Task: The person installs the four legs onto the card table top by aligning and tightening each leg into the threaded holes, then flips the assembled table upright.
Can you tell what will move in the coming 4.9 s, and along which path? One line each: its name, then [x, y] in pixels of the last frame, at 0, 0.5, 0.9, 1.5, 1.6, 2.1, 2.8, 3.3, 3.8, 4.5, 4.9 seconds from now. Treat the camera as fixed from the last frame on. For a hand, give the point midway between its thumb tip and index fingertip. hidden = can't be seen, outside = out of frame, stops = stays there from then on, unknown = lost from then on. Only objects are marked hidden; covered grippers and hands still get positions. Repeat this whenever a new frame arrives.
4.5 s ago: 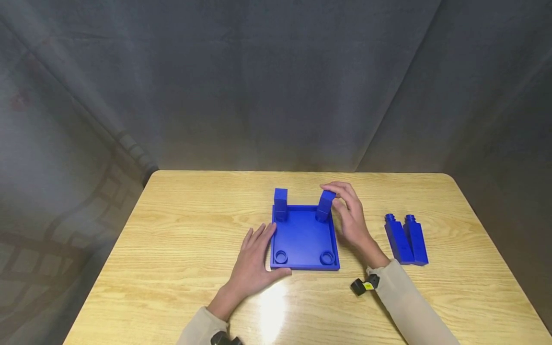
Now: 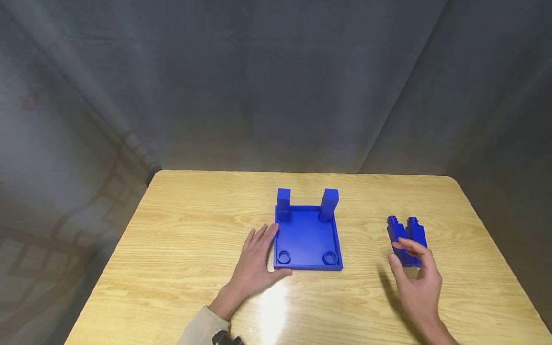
blue table leg: [398, 239] [398, 239] [400, 241] [400, 240] [398, 241] [386, 242] [387, 242] [386, 243] [389, 246] [394, 254] [395, 256]
right hand: [403, 251] [416, 249] [410, 247] [406, 248] [405, 248] [391, 253] [393, 254] [400, 252] [412, 252] [417, 255] [417, 255]

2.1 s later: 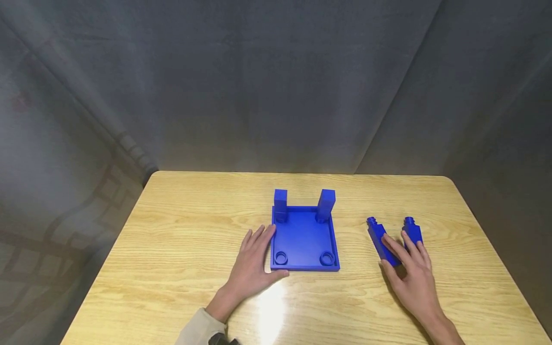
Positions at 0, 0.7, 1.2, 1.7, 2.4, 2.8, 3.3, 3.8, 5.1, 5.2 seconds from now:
blue table leg: [383, 242] [383, 243] [383, 243] [385, 247] [391, 255] [391, 257] [384, 261] [353, 252] [292, 231] [290, 233]
right hand: [388, 253] [390, 254] [396, 252] [409, 252] [413, 255] [413, 255] [402, 256] [369, 244] [298, 223] [296, 224]

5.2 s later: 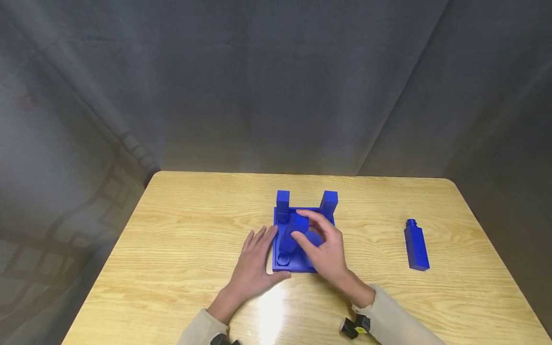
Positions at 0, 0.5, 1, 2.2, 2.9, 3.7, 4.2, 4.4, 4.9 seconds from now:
blue table leg: [293, 235] [290, 238] [285, 244] [284, 248] stops
right hand: [299, 226] [293, 231] [286, 239] [285, 241] stops

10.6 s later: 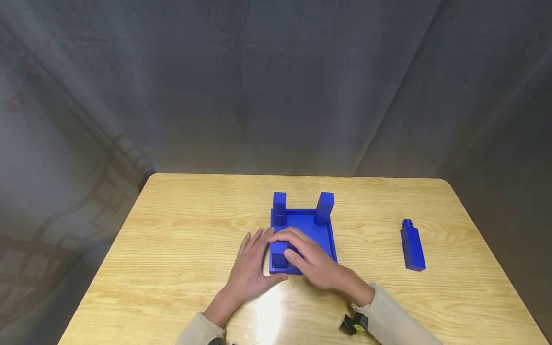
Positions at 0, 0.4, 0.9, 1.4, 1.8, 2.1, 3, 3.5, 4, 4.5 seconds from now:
right hand: [278, 247] [284, 242] [307, 241] [351, 252] [380, 261] [393, 262] [423, 251] [420, 254] [428, 252] [437, 250]

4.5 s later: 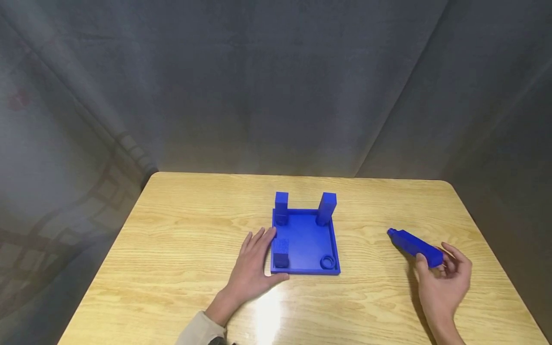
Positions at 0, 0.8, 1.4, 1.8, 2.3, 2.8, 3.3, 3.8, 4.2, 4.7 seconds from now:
blue table leg: [416, 248] [409, 258] [372, 253] [351, 251] [344, 250] [337, 254] stops
right hand: [439, 252] [424, 257] [382, 247] [362, 241] [353, 241] [340, 249] [341, 250] [349, 246] [347, 248] [343, 246]

